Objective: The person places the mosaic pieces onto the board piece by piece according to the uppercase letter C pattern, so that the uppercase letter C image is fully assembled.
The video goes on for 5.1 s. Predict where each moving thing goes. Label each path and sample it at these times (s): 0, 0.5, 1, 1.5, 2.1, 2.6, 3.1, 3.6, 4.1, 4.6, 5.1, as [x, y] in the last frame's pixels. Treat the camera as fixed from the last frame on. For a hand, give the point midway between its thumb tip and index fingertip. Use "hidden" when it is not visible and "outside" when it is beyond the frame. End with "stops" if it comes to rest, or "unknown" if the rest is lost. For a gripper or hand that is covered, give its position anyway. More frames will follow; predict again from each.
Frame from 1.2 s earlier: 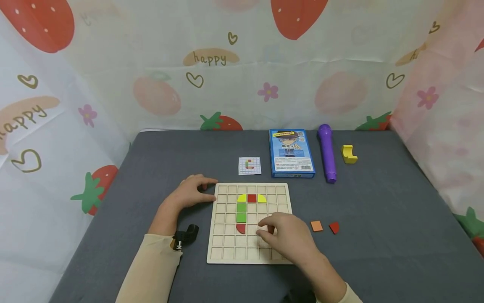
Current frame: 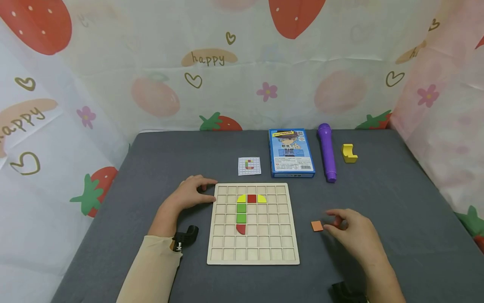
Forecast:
orange square mosaic tile: [317, 226] [317, 226] [317, 226] [317, 226] [317, 225] [300, 215] [257, 223] [252, 229] stops
red quarter-circle mosaic tile: [335, 225] [335, 226] [334, 225] [326, 218] hidden hidden [326, 220] stops
right hand: [315, 216] [325, 221] [324, 222] [317, 214] [311, 222] [297, 214] [258, 219] [251, 224] [263, 218] [307, 212] [313, 214]

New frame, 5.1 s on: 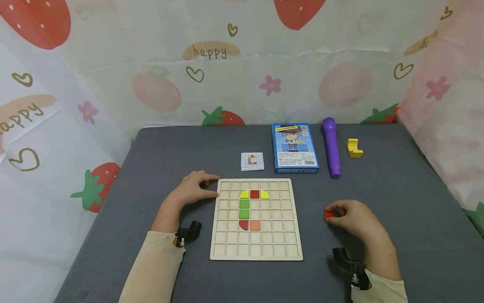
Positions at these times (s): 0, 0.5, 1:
red quarter-circle mosaic tile: [329, 215] [302, 214] [270, 226]
right hand: [316, 211] [291, 210] [263, 223]

